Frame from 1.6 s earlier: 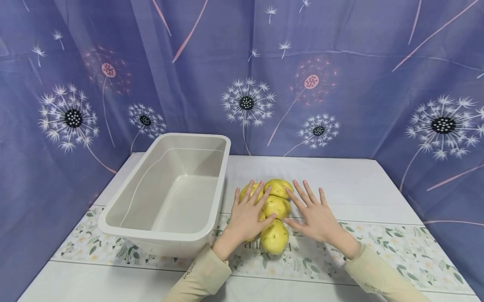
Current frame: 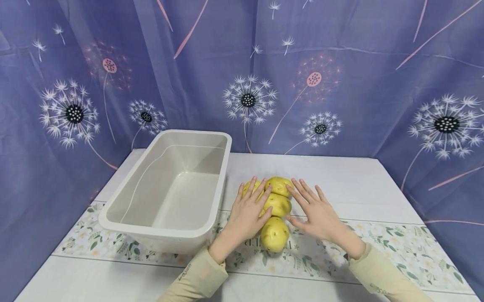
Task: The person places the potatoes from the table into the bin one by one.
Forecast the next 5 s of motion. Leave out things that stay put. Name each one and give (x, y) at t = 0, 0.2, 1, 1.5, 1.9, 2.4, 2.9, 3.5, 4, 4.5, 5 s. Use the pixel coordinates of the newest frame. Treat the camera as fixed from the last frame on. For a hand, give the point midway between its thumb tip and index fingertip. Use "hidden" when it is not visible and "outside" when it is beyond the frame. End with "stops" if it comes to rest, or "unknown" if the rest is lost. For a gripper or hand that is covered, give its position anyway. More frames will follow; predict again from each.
left hand: (274, 196) (273, 196) (269, 198) (263, 201) (260, 203) (245, 203) (215, 206) (195, 208) (180, 207) (166, 204) (152, 203)

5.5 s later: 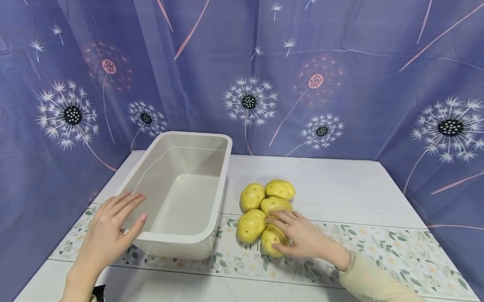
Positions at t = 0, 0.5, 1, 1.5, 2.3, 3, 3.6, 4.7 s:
right hand: (270, 232) (269, 237) (268, 240) (269, 242) (271, 243) (271, 245) (271, 246) (272, 242)

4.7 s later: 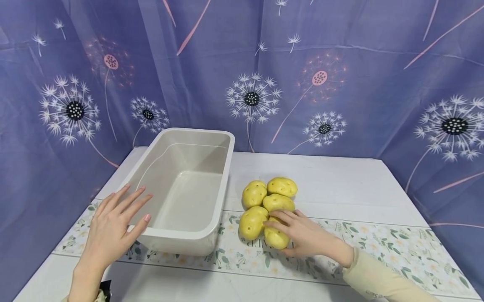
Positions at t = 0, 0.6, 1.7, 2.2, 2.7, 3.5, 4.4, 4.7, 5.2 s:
yellow potato: (277, 233) (276, 229) (274, 222) (272, 217) (268, 212) (263, 206) (254, 200) (251, 197) (245, 193)
right hand: (274, 239) (274, 234) (272, 227) (270, 222) (266, 217) (261, 211) (252, 206) (249, 203) (243, 199)

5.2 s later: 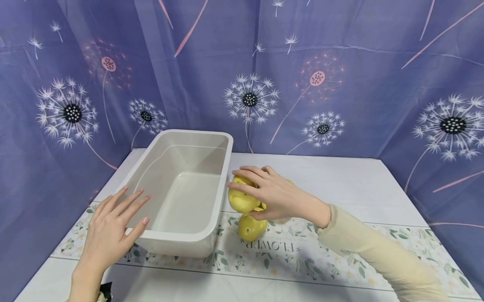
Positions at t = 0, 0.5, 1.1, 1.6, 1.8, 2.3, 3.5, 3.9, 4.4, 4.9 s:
yellow potato: (244, 195) (235, 192) (230, 186) (225, 184) (223, 183) (219, 180) (203, 170) (196, 168) (192, 165) (190, 164)
right hand: (241, 201) (233, 197) (228, 193) (223, 191) (221, 190) (216, 187) (199, 177) (193, 174) (188, 171) (185, 169)

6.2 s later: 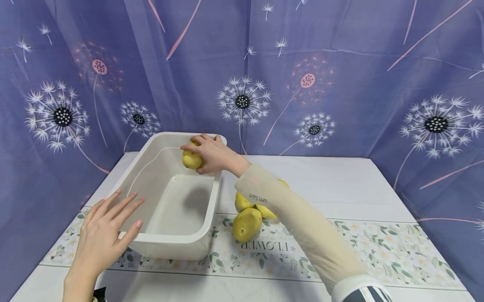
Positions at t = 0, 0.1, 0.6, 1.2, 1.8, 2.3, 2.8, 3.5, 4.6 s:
yellow potato: (194, 156) (194, 156) (195, 156) (193, 158) (194, 158) (161, 211) stops
right hand: (191, 160) (191, 160) (192, 159) (191, 160) (191, 160) (192, 158) (195, 156) (199, 154) (218, 156)

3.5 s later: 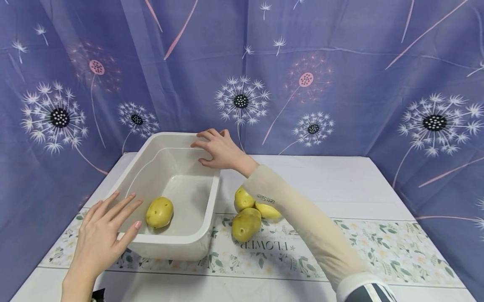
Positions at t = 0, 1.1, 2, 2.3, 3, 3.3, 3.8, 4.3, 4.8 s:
right hand: (197, 154) (217, 156) (227, 164) (230, 167) (236, 177) (239, 181) (241, 189) (247, 195) (248, 203)

